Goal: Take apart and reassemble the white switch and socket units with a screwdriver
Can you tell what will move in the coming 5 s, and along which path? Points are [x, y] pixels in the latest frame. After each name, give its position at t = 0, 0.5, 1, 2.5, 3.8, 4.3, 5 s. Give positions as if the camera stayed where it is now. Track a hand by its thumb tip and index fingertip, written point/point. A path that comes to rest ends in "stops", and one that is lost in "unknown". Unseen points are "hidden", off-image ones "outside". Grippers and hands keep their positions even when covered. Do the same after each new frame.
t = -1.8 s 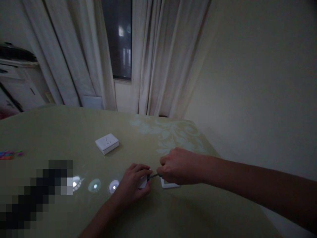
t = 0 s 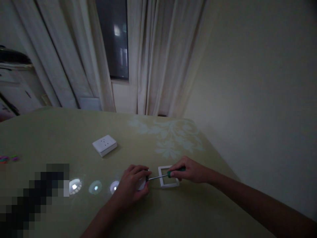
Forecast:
green-handled screwdriver: [169, 174] [170, 179] hidden [173, 195] [179, 189] [180, 190] [169, 180]
switch box with dark interior: [142, 182] [141, 182] [143, 181] [140, 184] [139, 187] [145, 187] [148, 190]
white switch rocker cover: hidden hidden hidden [127, 168] [110, 172] [112, 175] [112, 175]
white switch rocker cover: hidden hidden hidden [136, 182] [142, 189] [147, 187] [149, 191]
left hand: [145, 182]/[152, 175] [145, 182]/[152, 174] [148, 183]/[153, 174] [125, 158]/[133, 157] [140, 179]/[133, 166] [152, 199]/[152, 170] [155, 191]/[154, 180]
right hand: [169, 176]/[171, 181] [170, 180]/[178, 192] unknown

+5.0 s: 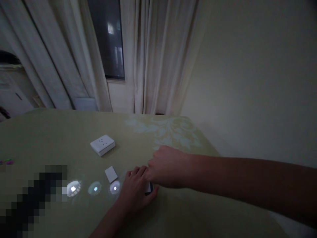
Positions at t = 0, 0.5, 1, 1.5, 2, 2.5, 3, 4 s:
green-handled screwdriver: [167, 175] [159, 169] [170, 172] [174, 177] [191, 175] [189, 175] [193, 175] [168, 160]
switch box with dark interior: [148, 186] [148, 186] [147, 186] [146, 185] [140, 187] [140, 187] [151, 185] [160, 191]
white switch rocker cover: [148, 187] [148, 187] [148, 186] [143, 182] [137, 175] [131, 169] [125, 163] [125, 163]
left hand: [154, 187]/[153, 177] [154, 187]/[155, 173] [153, 186]/[155, 173] [151, 177]/[151, 170] [117, 170]/[125, 157] [121, 166]/[129, 157] [148, 201]/[152, 172] [160, 204]/[161, 176]

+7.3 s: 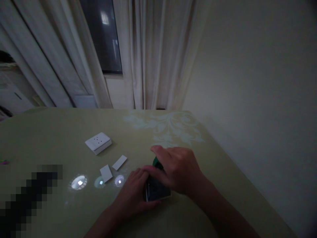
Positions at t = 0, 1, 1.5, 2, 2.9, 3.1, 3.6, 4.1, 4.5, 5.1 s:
right hand: [149, 168]/[147, 155] [148, 171]/[139, 151] [148, 169]/[138, 154] [148, 169]/[140, 157] [150, 166]/[145, 147] [151, 164]/[147, 144] [153, 165]/[146, 144] [149, 165]/[145, 149] [153, 163]/[146, 146] [148, 168]/[146, 149]

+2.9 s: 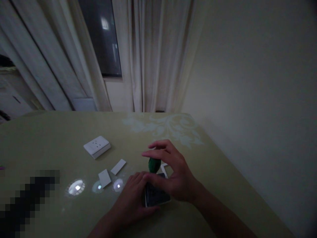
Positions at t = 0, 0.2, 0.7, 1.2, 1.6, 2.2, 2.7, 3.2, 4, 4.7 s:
green-handled screwdriver: [154, 168] [152, 167] [153, 168] [154, 169] [151, 168] [154, 168] [150, 170] [151, 170] [179, 166] [178, 167]
left hand: [156, 205]/[157, 179] [157, 206]/[157, 178] [156, 206]/[157, 179] [157, 205]/[156, 178] [155, 201]/[154, 176] [149, 188]/[151, 189] [151, 207]/[153, 180] [147, 189]/[151, 189] [146, 184]/[148, 188] [146, 186]/[149, 188]
right hand: [149, 170]/[144, 152] [149, 168]/[146, 148] [152, 169]/[145, 148] [148, 170]/[144, 154] [151, 167]/[145, 150] [147, 173]/[145, 154] [150, 176]/[142, 156] [150, 175]/[146, 152] [186, 162]/[185, 148] [185, 164]/[185, 150]

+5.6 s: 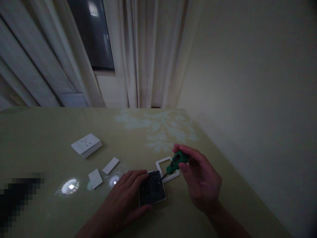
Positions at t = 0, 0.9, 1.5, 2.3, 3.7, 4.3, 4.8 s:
green-handled screwdriver: [173, 165] [163, 172] [156, 163] [160, 167] [157, 170] stops
switch box with dark interior: [152, 188] [152, 188] [147, 185] [148, 184] stops
left hand: [148, 204]/[150, 177] [148, 204]/[151, 178] [142, 199]/[145, 175] [144, 197]/[145, 173] [143, 196]/[144, 172] stops
right hand: [181, 164]/[181, 149] [165, 177]/[161, 161] [154, 164]/[153, 150] [157, 173]/[150, 150] [156, 171]/[154, 165] [153, 169]/[152, 164] [152, 160]/[155, 158]

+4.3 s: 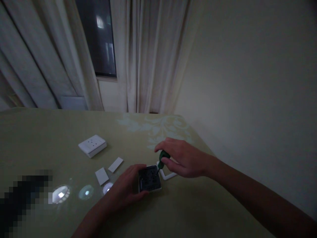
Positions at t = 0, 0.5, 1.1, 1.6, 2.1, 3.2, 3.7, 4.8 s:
left hand: [145, 191]/[148, 168] [145, 190]/[148, 168] [145, 190]/[148, 168] [146, 191]/[148, 168] [144, 191]/[147, 168] [145, 191]/[147, 170] [145, 191]/[148, 171] [148, 193]/[150, 176]
right hand: [159, 160]/[158, 158] [158, 154]/[159, 154] [159, 151]/[160, 151] [158, 150]/[156, 140] [159, 155]/[152, 145] [155, 154]/[155, 138] [154, 153]/[150, 144] [163, 158]/[157, 144]

